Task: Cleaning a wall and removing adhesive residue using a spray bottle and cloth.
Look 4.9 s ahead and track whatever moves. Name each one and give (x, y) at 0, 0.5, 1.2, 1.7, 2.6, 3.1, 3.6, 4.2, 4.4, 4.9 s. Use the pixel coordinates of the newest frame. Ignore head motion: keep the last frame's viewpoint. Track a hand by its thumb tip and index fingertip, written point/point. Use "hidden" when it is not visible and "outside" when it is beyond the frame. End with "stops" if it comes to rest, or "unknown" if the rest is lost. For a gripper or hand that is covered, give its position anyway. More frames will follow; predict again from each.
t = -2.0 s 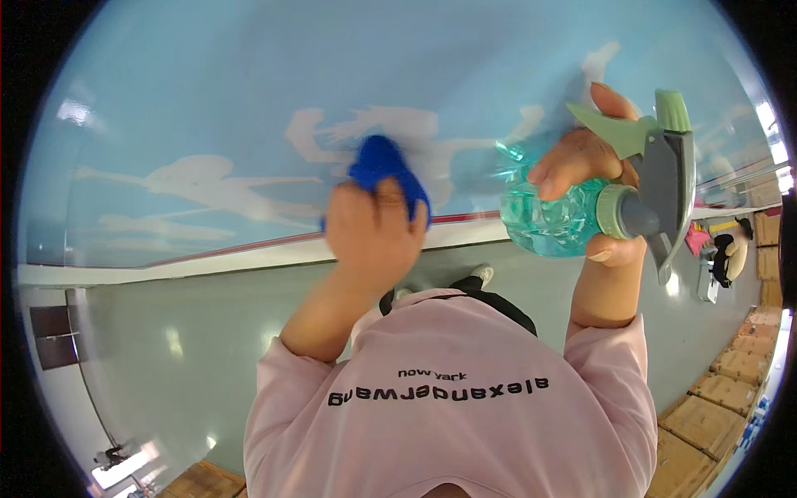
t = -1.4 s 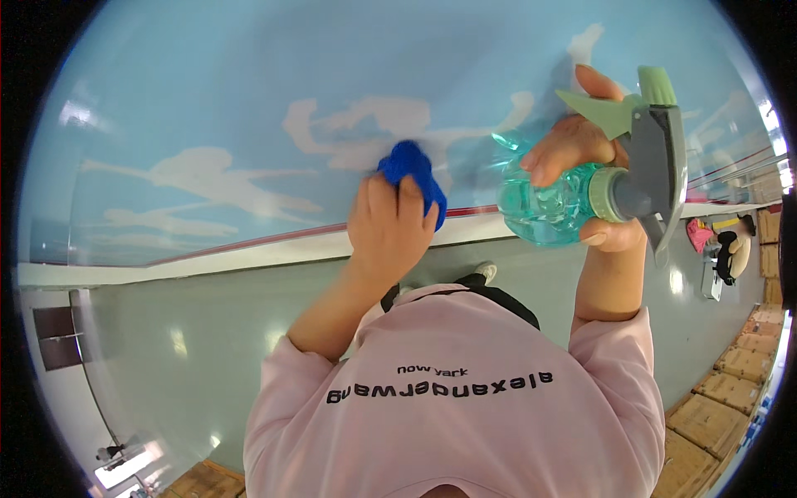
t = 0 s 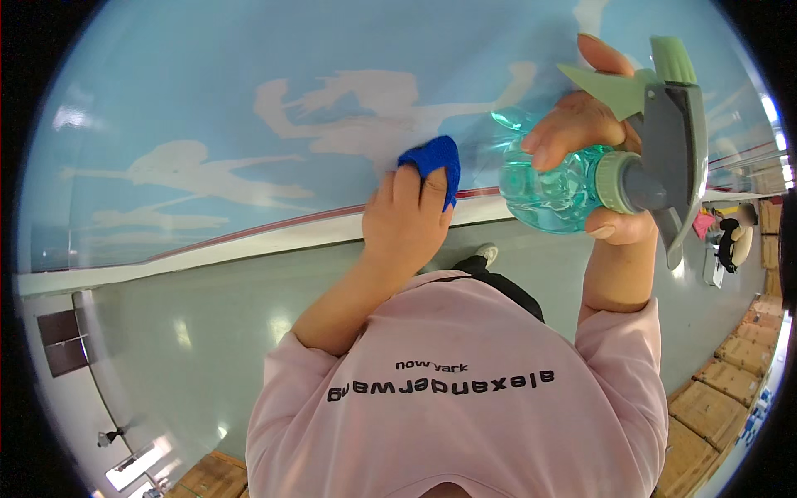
blue cleaning cloth: (435, 162) (429, 150) (268, 225) (155, 111) (499, 232) (460, 234) (477, 282) (641, 193) (679, 125) (577, 108)
green spray bottle with gray trigger head: (598, 178) (595, 170) (586, 165) (558, 190) (552, 271) (471, 304) (485, 323) (472, 320) (473, 306) (480, 281)
left hand: (439, 199)/(436, 159) (430, 191)/(428, 151) (232, 222)/(207, 227) (196, 81)/(134, 91) (497, 261)/(489, 198) (485, 315)/(454, 268) (481, 325)/(477, 284) (471, 328)/(452, 257) (477, 313)/(455, 245) (487, 289)/(465, 226)
right hand: (597, 245)/(546, 104) (581, 251)/(552, 74) (570, 206)/(544, 104) (540, 214)/(554, 100) (528, 271)/(567, 202) (489, 331)/(486, 250) (486, 296)/(462, 277) (670, 194)/(660, 168) (659, 116)/(677, 114) (532, 130)/(533, 96)

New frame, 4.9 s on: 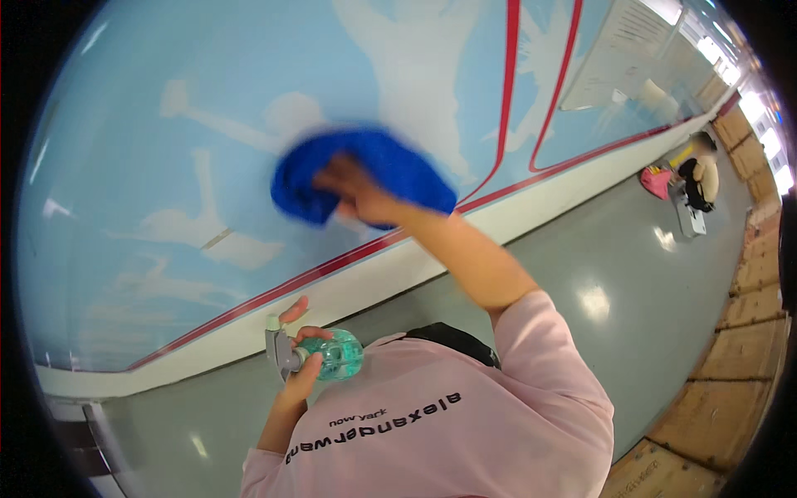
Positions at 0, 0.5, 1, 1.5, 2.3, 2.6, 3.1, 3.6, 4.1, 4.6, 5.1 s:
blue cleaning cloth: (364, 168) (543, 121) (492, 170) (547, 172) (555, 181) (555, 178) (537, 208) (626, 148) (635, 140) (594, 160) (672, 51)
green spray bottle with gray trigger head: (315, 352) (315, 363) (353, 359) (398, 352) (500, 296) (504, 274) (504, 247) (529, 236) (581, 226) (599, 252) (619, 308)
left hand: (319, 357)/(293, 311) (321, 361)/(289, 310) (361, 358)/(362, 311) (403, 354)/(404, 308) (501, 300)/(509, 257) (505, 284)/(518, 239) (501, 254)/(518, 217) (533, 248)/(530, 199) (581, 225)/(572, 185) (597, 250)/(590, 213) (616, 299)/(602, 278)
right hand: (332, 210)/(306, 187) (520, 99)/(548, 90) (459, 169)/(485, 145) (546, 151)/(558, 149) (536, 175)/(553, 167) (550, 169)/(562, 160) (526, 207)/(540, 192) (621, 142)/(631, 126) (628, 133)/(635, 125) (587, 163)/(589, 145) (671, 42)/(676, 40)

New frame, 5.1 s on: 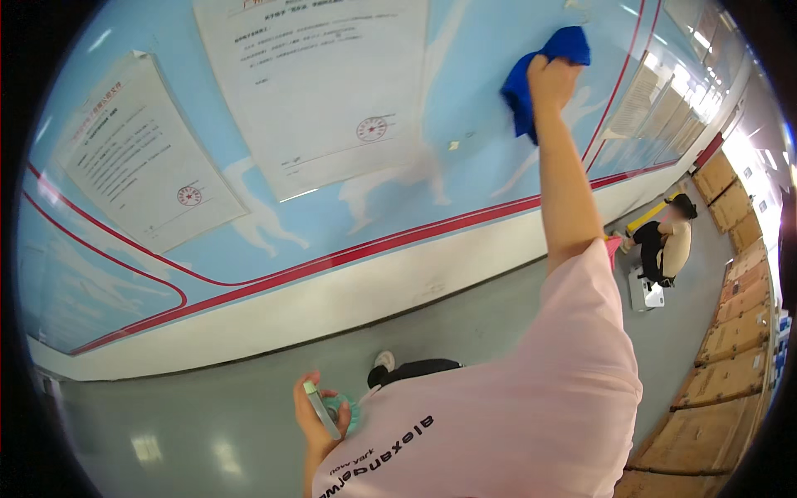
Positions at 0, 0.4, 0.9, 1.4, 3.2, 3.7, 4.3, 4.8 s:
blue cleaning cloth: (543, 72) (476, 197) (581, 68) (517, 159) (532, 162) stops
green spray bottle with gray trigger head: (333, 412) (383, 406) (432, 337) (509, 284) (490, 279) stops
left hand: (339, 402)/(309, 376) (389, 400)/(365, 370) (437, 327)/(418, 295) (512, 282)/(496, 250) (495, 278)/(475, 244) stops
right hand: (537, 56)/(555, 52) (473, 199)/(475, 179) (573, 63)/(580, 53) (499, 169)/(501, 159) (505, 144)/(517, 144) stops

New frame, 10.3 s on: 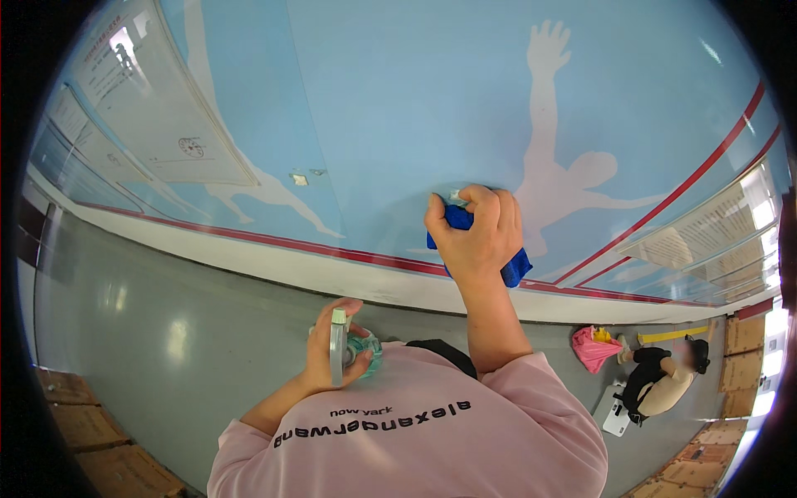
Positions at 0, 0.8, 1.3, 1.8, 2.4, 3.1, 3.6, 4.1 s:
left hand: (365, 351)/(350, 304) (373, 351)/(378, 304) (368, 359)/(364, 309) stops
right hand: (441, 193)/(464, 193) (453, 191)/(468, 191) (465, 195)/(473, 191) stops

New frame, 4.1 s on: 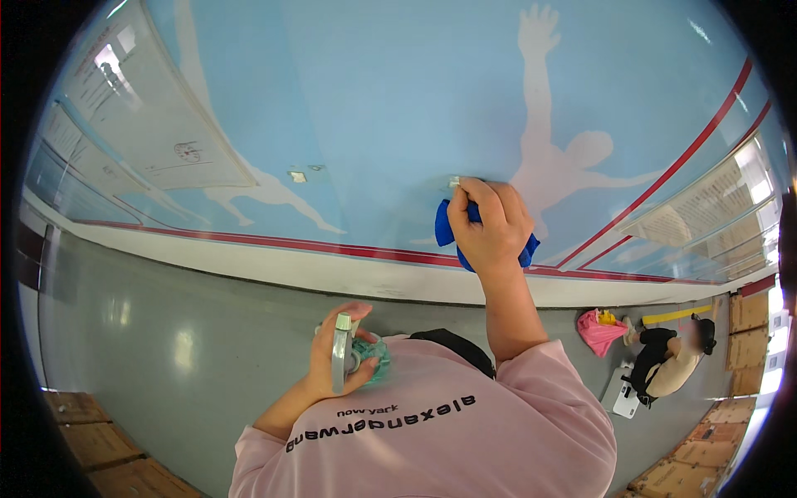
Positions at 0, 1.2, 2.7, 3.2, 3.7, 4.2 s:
blue cleaning cloth: (474, 227) (474, 228) (473, 228) (469, 231) (477, 250) (492, 253)
right hand: (465, 185)/(465, 182) (458, 187)/(455, 179) (460, 190)/(465, 190) (468, 191)/(475, 191) (460, 223)/(474, 221) (457, 219)/(475, 222)

